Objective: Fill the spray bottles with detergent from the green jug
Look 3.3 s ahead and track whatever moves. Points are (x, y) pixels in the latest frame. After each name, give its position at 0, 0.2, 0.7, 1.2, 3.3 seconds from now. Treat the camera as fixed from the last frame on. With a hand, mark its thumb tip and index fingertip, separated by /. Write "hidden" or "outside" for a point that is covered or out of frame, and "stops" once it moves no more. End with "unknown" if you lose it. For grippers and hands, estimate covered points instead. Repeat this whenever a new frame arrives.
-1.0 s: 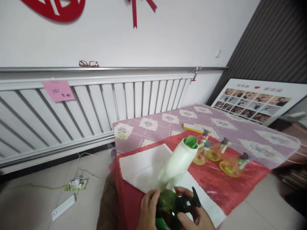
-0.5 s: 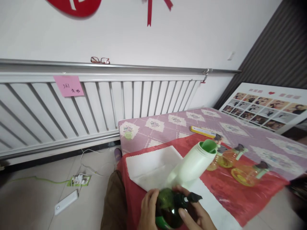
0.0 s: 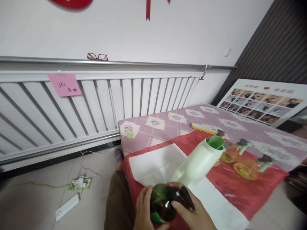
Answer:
dark green pump bottle: (164, 203) (161, 203) (150, 192) (151, 192) (143, 161)
left hand: (160, 224)/(151, 188) (157, 219)/(148, 187) (157, 205)/(138, 180) (157, 205)/(139, 180) (146, 167)/(138, 153)
right hand: (172, 197)/(170, 187) (169, 201)/(169, 182) outside/(169, 216) outside/(169, 227) unknown

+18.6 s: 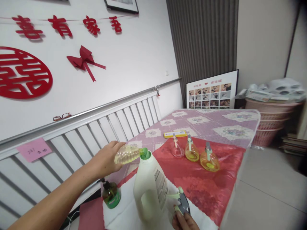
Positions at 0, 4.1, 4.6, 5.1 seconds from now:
ribbed yellow spray bottle: (127, 154) (129, 154) (119, 180) (127, 228)
left hand: (120, 163)/(126, 143) (119, 160)/(130, 144) (121, 188)/(112, 173) outside/(115, 218)

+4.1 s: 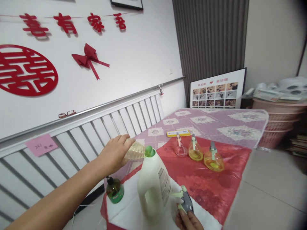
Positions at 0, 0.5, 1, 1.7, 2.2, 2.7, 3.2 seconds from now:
ribbed yellow spray bottle: (134, 151) (124, 176) (130, 223) outside outside outside outside
grey and green trigger spray head: hidden hidden (181, 197) (157, 187) (134, 206) (135, 210) (138, 213)
left hand: (124, 157)/(135, 141) (125, 184)/(116, 170) outside/(119, 213) outside/(127, 222) outside/(129, 223) outside/(131, 222) outside/(131, 224)

